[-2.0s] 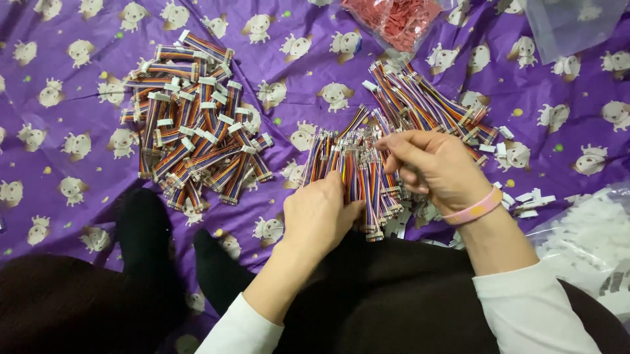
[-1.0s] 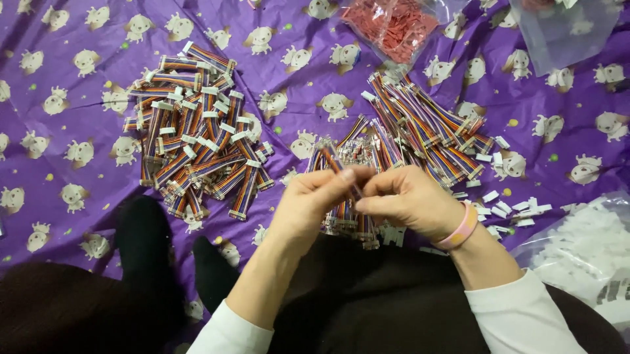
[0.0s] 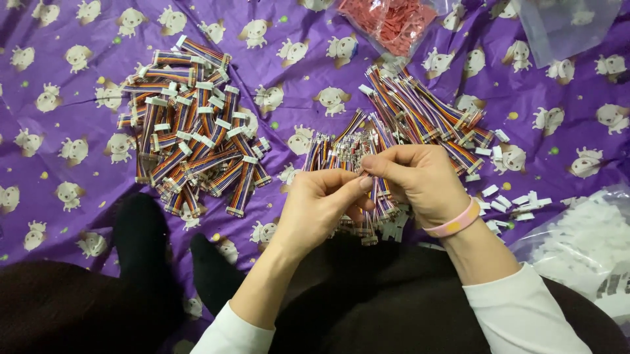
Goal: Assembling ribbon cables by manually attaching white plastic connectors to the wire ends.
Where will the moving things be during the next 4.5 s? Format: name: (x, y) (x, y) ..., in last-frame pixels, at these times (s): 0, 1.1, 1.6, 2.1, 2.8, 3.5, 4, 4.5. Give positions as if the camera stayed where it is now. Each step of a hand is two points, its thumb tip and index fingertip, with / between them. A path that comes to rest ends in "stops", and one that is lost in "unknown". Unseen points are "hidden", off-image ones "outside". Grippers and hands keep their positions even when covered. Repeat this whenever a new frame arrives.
multicolored ribbon cable: (354, 202) (332, 207) (330, 206) (329, 206) (328, 204) (327, 199) (323, 195) (322, 193)
left hand: (369, 183)/(372, 188) (352, 203)/(357, 206) (345, 204)/(350, 208) (344, 203)/(348, 209) (343, 207)/(346, 212) (338, 203)/(342, 209) (338, 199)/(344, 206) (330, 198)/(336, 209)
right hand: (368, 157)/(368, 171) (371, 190)/(359, 181) (377, 192)/(363, 181) (373, 191)/(359, 182) (369, 194)/(357, 187) (361, 192)/(356, 185) (354, 193)/(351, 182) (357, 187)/(356, 181)

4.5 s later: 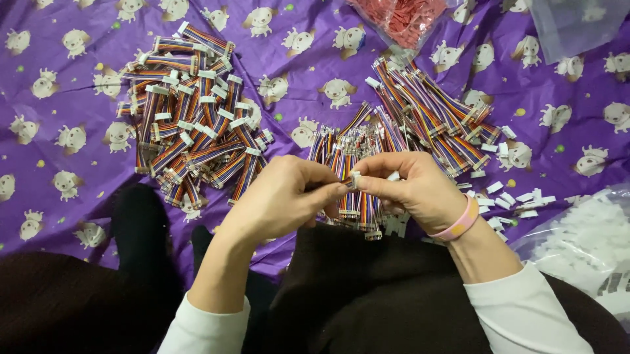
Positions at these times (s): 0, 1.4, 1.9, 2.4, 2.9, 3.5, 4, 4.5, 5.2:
multicolored ribbon cable: (326, 189) (326, 188) (326, 185) (305, 166) (260, 154) stops
multicolored ribbon cable: hidden hidden hidden hidden hidden (366, 205) (349, 156) (343, 179) (350, 214)
white plastic connector: (354, 179) (355, 180) (356, 178) (333, 157) (261, 125) stops
left hand: (333, 194)/(339, 206) (339, 188)/(343, 206) (338, 184)/(335, 201) (325, 165)/(327, 185) (371, 217)/(352, 216) (367, 184)/(362, 204) (364, 169)/(375, 163) (341, 152)/(358, 148) (369, 187)/(382, 193)
right hand: (361, 184)/(359, 178) (360, 182)/(356, 173) (358, 182)/(356, 172) (373, 159)/(361, 154) (396, 126)/(382, 148) (370, 206)/(375, 220) (370, 191)/(363, 192) (382, 180)/(373, 186) (383, 161)/(366, 165)

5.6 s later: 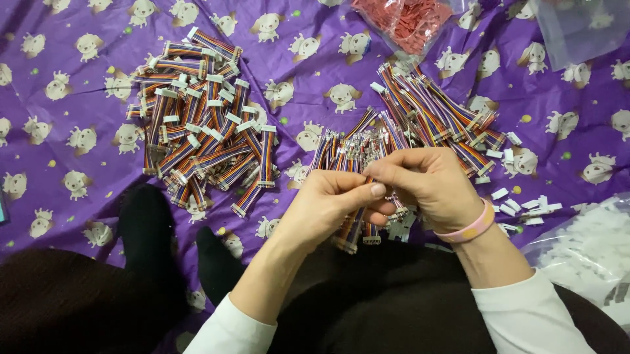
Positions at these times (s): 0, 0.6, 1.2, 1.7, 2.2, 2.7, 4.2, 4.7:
multicolored ribbon cable: (355, 216) (339, 199) (342, 200) (339, 206) (337, 205) (330, 202) (329, 192) (328, 191)
white plastic connector: hidden (389, 163) (367, 178) (369, 186) (367, 187) (360, 185) (358, 184) (356, 180)
left hand: (378, 191)/(386, 197) (354, 178)/(361, 182) (359, 193)/(368, 192) (355, 202)/(361, 206) (351, 201)/(356, 205) (347, 197)/(350, 205) (346, 183)/(351, 196) (337, 187)/(343, 199)
right hand: (372, 167)/(371, 176) (387, 170)/(374, 154) (377, 173)/(369, 164) (382, 193)/(371, 178) (379, 194)/(369, 177) (373, 194)/(361, 175) (365, 186)/(359, 177) (364, 184)/(359, 177)

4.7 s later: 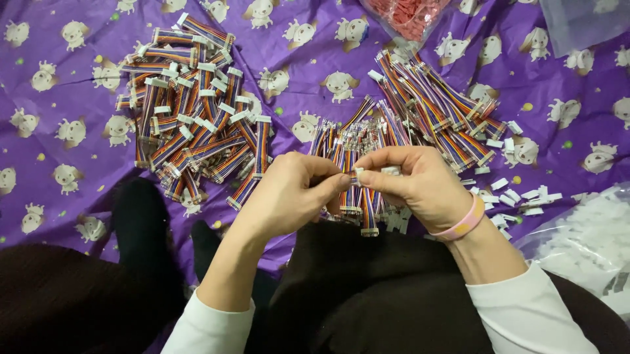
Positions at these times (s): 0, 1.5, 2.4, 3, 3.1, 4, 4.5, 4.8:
multicolored ribbon cable: (329, 187) (218, 168) stops
multicolored ribbon cable: (369, 209) (372, 202) (411, 187) (383, 163) (379, 161) (360, 189) (365, 214) (367, 218)
white plastic connector: (358, 175) (237, 144) stops
left hand: (338, 183)/(344, 195) (321, 171)/(317, 166) (376, 200)/(374, 219) (382, 190)/(400, 171) (384, 181)/(404, 167) (354, 158)/(371, 154) (388, 189)/(397, 191) (386, 190)/(395, 198)
right hand: (366, 179)/(361, 171) (376, 230)/(398, 242) (439, 185)/(451, 201) (415, 179)/(423, 196) (405, 184)/(414, 201) (374, 226)/(385, 242) (391, 166)/(383, 180) (374, 167)/(369, 179)

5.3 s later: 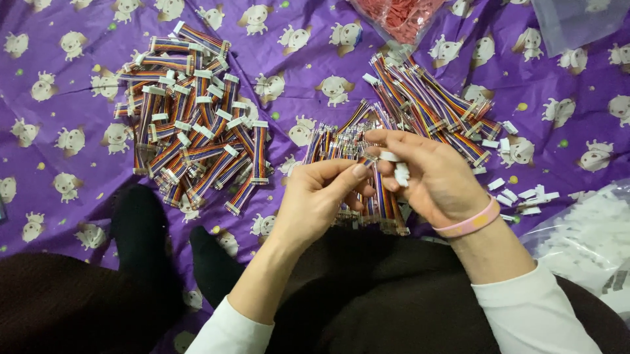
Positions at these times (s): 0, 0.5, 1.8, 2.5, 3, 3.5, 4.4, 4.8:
multicolored ribbon cable: (350, 190) (345, 190) (340, 205) (337, 202) (334, 199) (330, 197) (329, 192) (333, 189)
white plastic connector: (390, 155) (377, 165) (373, 187) (367, 191) (365, 191) (360, 187) (357, 183) (362, 177)
left hand: (362, 169)/(370, 169) (361, 173)/(368, 177) (356, 201)/(360, 207) (352, 204)/(353, 212) (349, 203)/(351, 210) (347, 199)/(349, 208) (340, 180)/(345, 194) (334, 192)/(342, 201)
right hand: (392, 141)/(371, 135) (385, 168)/(375, 156) (384, 187)/(373, 177) (375, 192)/(366, 181) (374, 192)/(366, 183) (362, 190)/(360, 176) (366, 185)/(356, 173) (368, 180)/(364, 169)

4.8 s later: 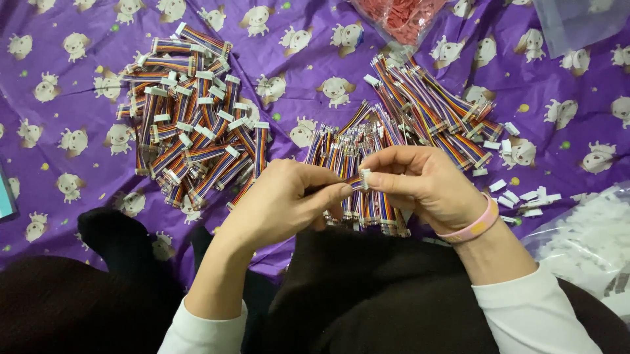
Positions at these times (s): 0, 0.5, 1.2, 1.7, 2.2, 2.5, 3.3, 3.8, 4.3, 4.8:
multicolored ribbon cable: (336, 190) (330, 189) (329, 190) (329, 188) (329, 177) (327, 180) (237, 180) stops
multicolored ribbon cable: hidden hidden hidden hidden hidden hidden (407, 177) (360, 160) (363, 169) (354, 165)
white plastic connector: (365, 178) (360, 178) (359, 181) (358, 180) (358, 171) (356, 174) (247, 148) stops
left hand: (336, 193)/(345, 202) (344, 189)/(351, 202) (343, 191)/(347, 206) (347, 187)/(346, 209) (345, 180)/(343, 179) (339, 182)/(340, 183) (369, 210)/(362, 210) (364, 176)/(359, 185) (372, 180)/(380, 175) (373, 184)/(376, 173)
right hand: (371, 181)/(367, 170) (364, 181)/(361, 171) (363, 182)/(360, 171) (359, 183)/(357, 172) (362, 172)/(359, 162) (360, 176)/(357, 165) (432, 188)/(447, 208) (390, 183)/(396, 218) (373, 207)/(381, 231) (371, 209)/(371, 214)

